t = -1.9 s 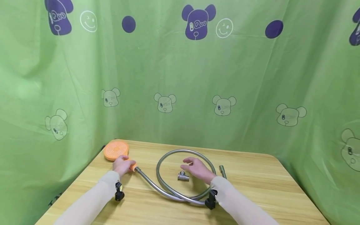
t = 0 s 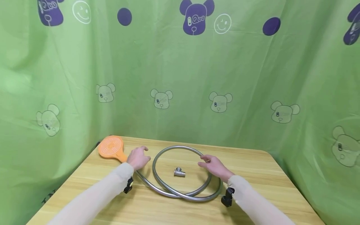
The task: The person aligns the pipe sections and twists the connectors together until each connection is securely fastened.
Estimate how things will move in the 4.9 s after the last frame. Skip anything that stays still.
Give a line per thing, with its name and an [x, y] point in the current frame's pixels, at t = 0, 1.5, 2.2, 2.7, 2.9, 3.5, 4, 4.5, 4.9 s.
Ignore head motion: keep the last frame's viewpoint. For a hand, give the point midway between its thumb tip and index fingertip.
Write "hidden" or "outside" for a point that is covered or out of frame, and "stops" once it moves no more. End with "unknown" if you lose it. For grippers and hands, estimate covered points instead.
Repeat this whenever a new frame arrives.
left hand: [158, 152] [172, 157] [175, 158] [177, 159] [177, 159] [180, 161] [183, 163] [187, 169] [188, 170]
right hand: [208, 159] [227, 165] [226, 169] [226, 171] [226, 171] [226, 167] [225, 163] stops

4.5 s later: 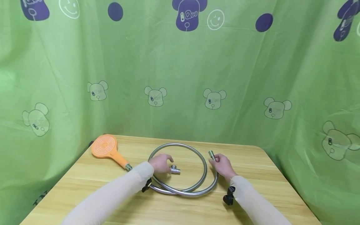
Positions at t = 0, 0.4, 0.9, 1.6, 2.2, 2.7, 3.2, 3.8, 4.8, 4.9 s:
small metal T-shaped valve connector: [175, 171] [175, 171] [175, 171] [175, 168] [175, 161] [174, 155] stops
left hand: [181, 166] [183, 168] [184, 170] [183, 167] [184, 161] [183, 154] [184, 152] [182, 151] stops
right hand: [220, 158] [218, 159] [218, 159] [215, 158] [212, 155] [207, 154] [201, 153] [196, 153] [191, 155] [191, 155]

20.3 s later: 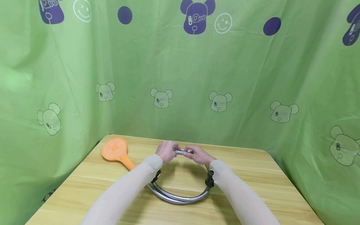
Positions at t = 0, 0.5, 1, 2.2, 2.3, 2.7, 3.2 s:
small metal T-shaped valve connector: [177, 151] [177, 149] [178, 148] [186, 147] [187, 147] [192, 147] [198, 148]
right hand: [192, 154] [193, 153] [193, 153] [200, 152] [201, 153] [205, 153] [210, 156]

